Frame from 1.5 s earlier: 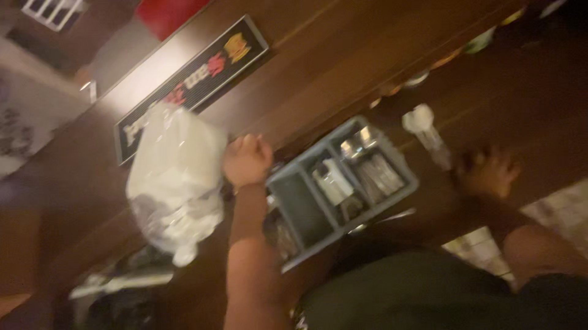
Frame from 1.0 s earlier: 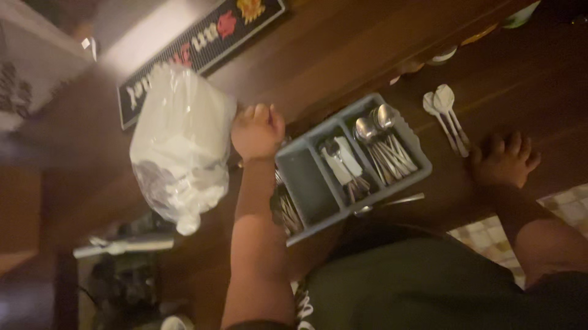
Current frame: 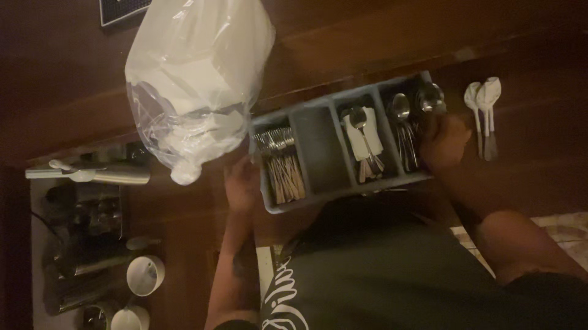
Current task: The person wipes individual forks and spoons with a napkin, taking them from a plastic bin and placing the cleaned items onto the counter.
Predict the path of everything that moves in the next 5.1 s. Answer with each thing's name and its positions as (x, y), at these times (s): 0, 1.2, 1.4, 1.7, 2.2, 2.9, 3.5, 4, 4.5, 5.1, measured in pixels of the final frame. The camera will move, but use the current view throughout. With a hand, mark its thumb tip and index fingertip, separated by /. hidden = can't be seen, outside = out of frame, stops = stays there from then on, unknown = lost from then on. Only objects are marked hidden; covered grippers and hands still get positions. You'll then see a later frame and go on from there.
metal fork and spoon pair: hidden (333, 160) (339, 155) (350, 156) (351, 148) (361, 118) (374, 116) (409, 105) (385, 114) (414, 98)
white paper napkin: (363, 135) (363, 135) (363, 135) (363, 135) (363, 135) hidden hidden (365, 126) (357, 131) (362, 120)
dark metal spoon: (363, 131) (363, 131) (363, 131) (363, 131) (363, 131) hidden hidden (397, 116) (375, 121) (398, 111)
left hand: (257, 168)/(253, 160) (313, 134)/(311, 126) (319, 131)/(318, 123) (325, 133)/(329, 126) (331, 131)/(332, 121) (359, 133)/(358, 132) (360, 136)/(360, 129) (365, 134)/(362, 134) (345, 132)/(345, 132) (362, 128)/(361, 120)
right hand: (432, 118)/(438, 115) (335, 162)/(331, 146) (343, 161)/(337, 143) (352, 161)/(343, 148) (366, 158)/(358, 148) (362, 136)/(365, 130) (366, 135)/(366, 121) (400, 127)/(406, 118) (385, 134)/(386, 128) (401, 124)/(400, 110)

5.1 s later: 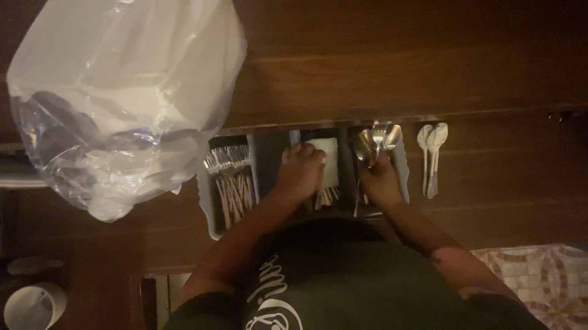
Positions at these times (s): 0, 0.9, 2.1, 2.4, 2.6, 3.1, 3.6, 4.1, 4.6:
metal fork and spoon pair: (378, 147) (378, 153) (358, 149) (318, 152) (318, 154) (302, 182) (335, 158) (346, 168) (354, 195)
white paper napkin: (324, 160) (323, 161) (317, 164) (296, 175) (291, 183) (302, 209) (311, 188) (308, 195) (322, 220)
dark metal spoon: (361, 158) (361, 163) (346, 163) (314, 160) stops
left hand: (323, 168)/(323, 158) (321, 165)/(322, 153) (302, 168)/(294, 158) (284, 181)/(281, 176) (282, 186)/(271, 176) (305, 192)/(297, 177) (303, 196)/(302, 171) (295, 201)/(298, 186) (305, 208)/(311, 201)
right hand: (361, 169)/(362, 154) (362, 177)/(367, 172) (344, 174)/(349, 163) (321, 166)/(324, 159) (313, 167)/(319, 162) (311, 206)/(296, 188) (322, 190)/(320, 180) (326, 196)/(326, 194) (332, 228)/(329, 216)

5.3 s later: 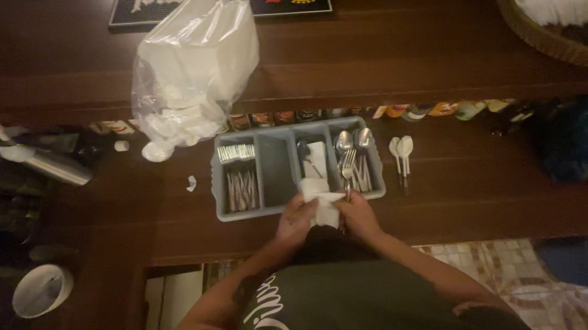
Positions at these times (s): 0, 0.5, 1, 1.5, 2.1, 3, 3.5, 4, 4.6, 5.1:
metal fork and spoon pair: (347, 174) (338, 177) (342, 168) (341, 163) (339, 167) (341, 160) (343, 160) (329, 157) (332, 150) (336, 136)
white paper napkin: (322, 202) (318, 206) (318, 196) (319, 195) (323, 202) (321, 195) (313, 193) (315, 192) (316, 183) (313, 173)
left hand: (317, 201)/(323, 195) (314, 202)/(320, 194) (313, 194)/(318, 184) (315, 196)/(315, 186) (312, 201)/(308, 186) (311, 194)/(308, 181) (289, 187)/(292, 188) (265, 176)/(261, 168) (299, 191)/(303, 174) (296, 158)/(314, 160)
right hand: (334, 201)/(334, 199) (326, 206)/(324, 198) (330, 190)/(327, 189) (322, 190)/(321, 185) (319, 199)/(319, 192) (325, 189)/(324, 186) (325, 186)/(331, 184) (316, 185)/(315, 180) (320, 178)/(321, 179) (321, 165)/(322, 160)

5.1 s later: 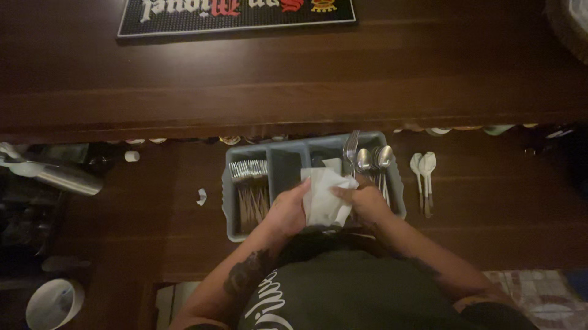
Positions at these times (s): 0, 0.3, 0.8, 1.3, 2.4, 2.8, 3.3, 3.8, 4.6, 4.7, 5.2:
metal fork and spoon pair: (352, 158) (351, 153) (351, 157) (334, 164) (340, 158) (351, 159) (338, 165) (344, 163) (338, 159) (339, 157) (346, 146)
white paper napkin: (326, 196) (327, 193) (320, 191) (322, 203) (320, 194) (311, 193) (320, 200) (325, 196) (322, 192) (322, 189) (323, 184)
left hand: (309, 180)/(328, 182) (307, 177)/(327, 174) (279, 177)/(279, 166) (304, 190)/(310, 183) (312, 189)/(320, 184) (290, 186)/(290, 171) (292, 183)/(296, 175) (322, 196)/(326, 181) (313, 180)/(321, 177) (312, 179)/(323, 174) (309, 181)/(312, 166)
right hand: (335, 189)/(336, 181) (339, 187)/(337, 174) (338, 189)/(339, 180) (325, 192)/(320, 187) (324, 185)/(325, 181) (335, 185)/(334, 182) (333, 195)/(330, 191) (329, 195)/(328, 187) (332, 186)/(324, 187) (331, 186)/(323, 187) (333, 177)/(329, 178)

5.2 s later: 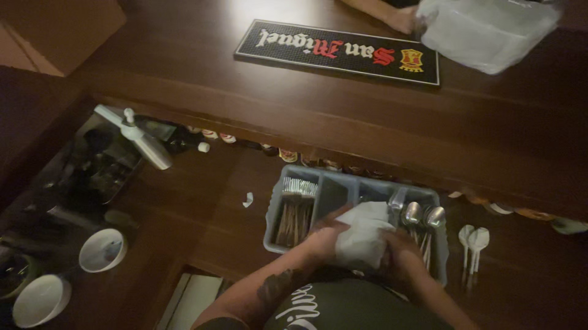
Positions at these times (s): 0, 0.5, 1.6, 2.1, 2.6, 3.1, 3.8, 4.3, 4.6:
metal fork and spoon pair: (396, 205) (381, 206) (398, 207) (397, 214) (394, 221) (392, 231) (397, 228) (398, 232) (395, 236)
white paper napkin: (363, 235) (356, 224) (365, 232) (366, 237) (364, 244) (340, 236) (343, 240) (345, 246) (345, 246)
left hand: (349, 227)/(355, 214) (341, 210)/(352, 210) (349, 218)/(365, 218) (354, 226)/(366, 224) (348, 240)/(354, 226) (334, 246)/(341, 228) (336, 249)/(343, 227) (334, 251)/(342, 227) (334, 254)/(341, 229)
right hand: (376, 231)/(370, 231) (368, 230)/(364, 225) (370, 233)/(377, 230) (374, 233)/(375, 232) (371, 246)/(374, 246) (390, 251)/(381, 255) (398, 254)/(395, 250) (397, 256)/(390, 247) (396, 255)/(386, 250)

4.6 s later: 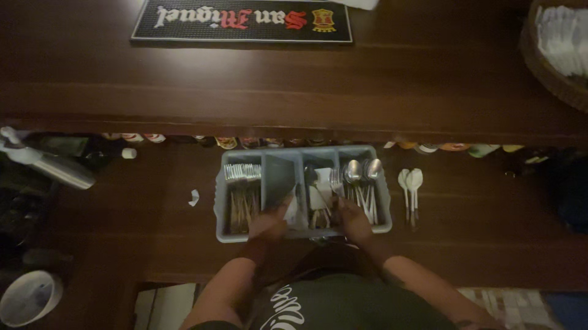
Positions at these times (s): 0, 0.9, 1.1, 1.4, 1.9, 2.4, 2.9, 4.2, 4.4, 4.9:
metal fork and spoon pair: (337, 190) (337, 192) (333, 194) (337, 190) (338, 184) (338, 189) (334, 189) (337, 171) (337, 172) (292, 196)
white paper napkin: (293, 210) (291, 216) (291, 217) (293, 214) (293, 209) (287, 211) (250, 171) (293, 200) (290, 198) (278, 193)
left hand: (283, 220)/(286, 195) (282, 228)/(288, 198) (282, 229)/(289, 198) (282, 228)/(289, 199) (287, 224)/(291, 194) (277, 218)/(289, 196) (243, 187)/(241, 159) (269, 191)/(276, 175) (268, 185)/(279, 185) (271, 182)/(281, 180)
right hand: (340, 206)/(332, 204) (339, 209)/(333, 215) (338, 208)/(332, 217) (341, 210)/(335, 211) (341, 200)/(336, 208) (339, 201)/(333, 206) (335, 207)/(329, 205) (322, 192)/(325, 193) (337, 200)/(331, 194) (305, 220)/(294, 208)

